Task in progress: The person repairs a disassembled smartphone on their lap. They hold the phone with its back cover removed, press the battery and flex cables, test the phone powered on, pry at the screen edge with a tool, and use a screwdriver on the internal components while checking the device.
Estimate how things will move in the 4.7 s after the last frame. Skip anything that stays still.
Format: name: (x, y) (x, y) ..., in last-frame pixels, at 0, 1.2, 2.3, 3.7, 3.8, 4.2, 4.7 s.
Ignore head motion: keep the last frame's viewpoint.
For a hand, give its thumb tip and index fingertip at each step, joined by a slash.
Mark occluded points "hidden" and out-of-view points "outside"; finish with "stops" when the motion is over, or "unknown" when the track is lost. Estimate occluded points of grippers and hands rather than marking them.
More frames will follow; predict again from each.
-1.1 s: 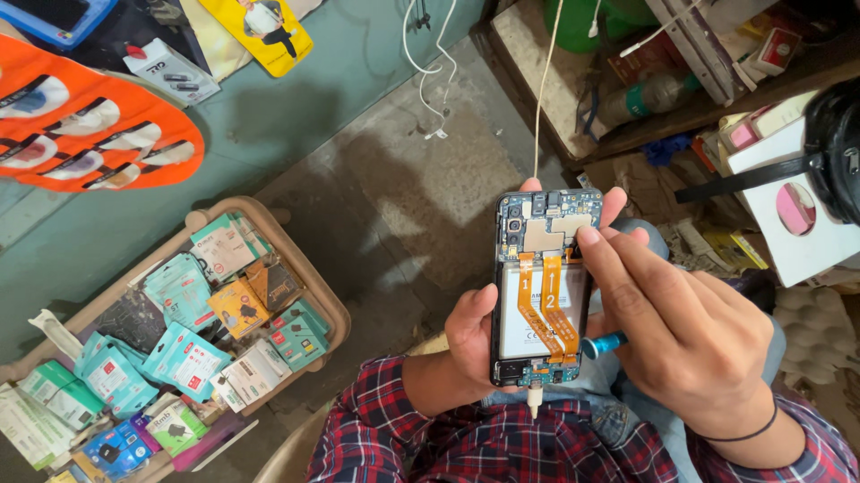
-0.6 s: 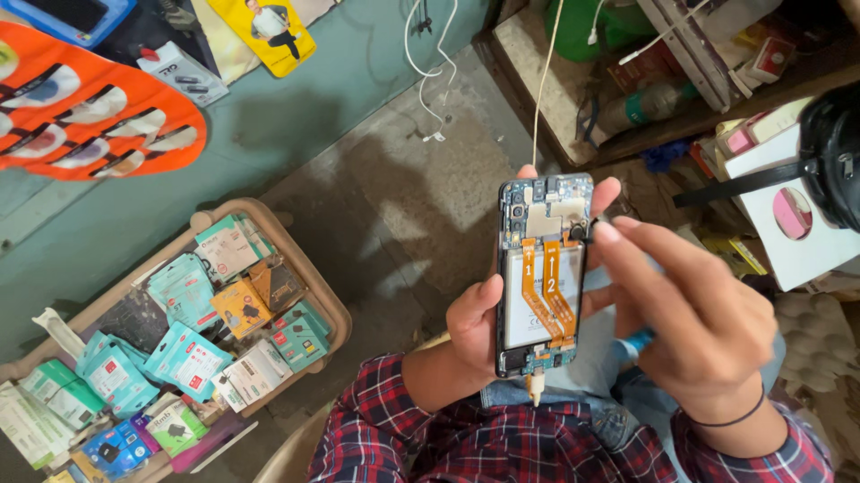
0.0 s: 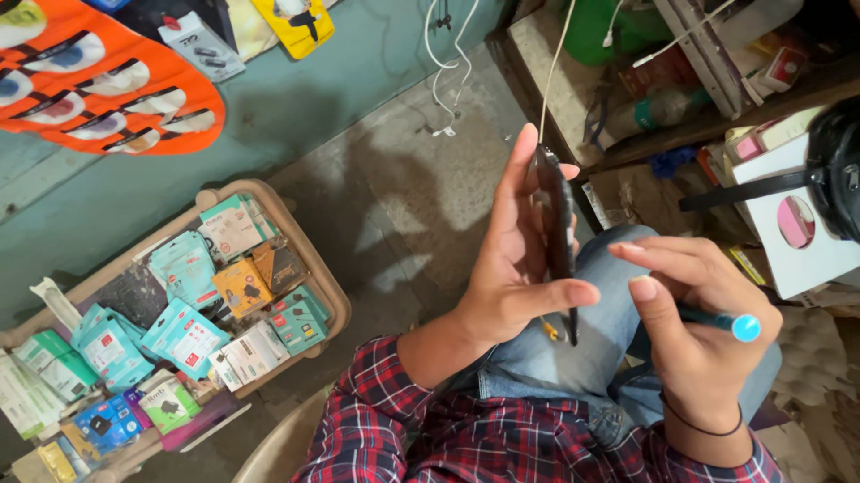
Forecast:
blue screwdriver: (712, 319) (685, 325) (655, 352) (691, 312) stops
white charging cable: (552, 70) (552, 77) (557, 79) (526, 99) stops
left hand: (595, 298)/(525, 140) (596, 304)/(530, 157) (581, 322)/(543, 159) (609, 282)/(530, 169) (609, 281)/(530, 171) (607, 283)/(524, 171) (608, 283)/(521, 171)
right hand: (637, 270)/(636, 251) (608, 270)/(602, 243) (594, 295)/(590, 262) (593, 265)/(620, 257) stops

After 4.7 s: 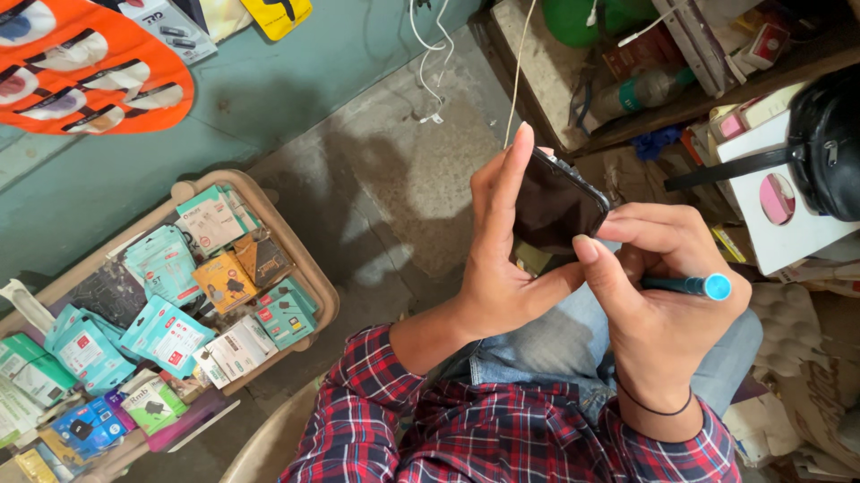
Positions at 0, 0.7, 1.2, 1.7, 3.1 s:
blue screwdriver: (679, 284) (679, 284) (695, 291) (750, 356) (795, 426)
white charging cable: (517, 74) (517, 73) (520, 70) (524, 61) (528, 59)
right hand: (583, 241)/(608, 236) (583, 239)/(608, 234) (600, 252)/(635, 235) (685, 336)/(687, 324) (699, 474)/(715, 445)

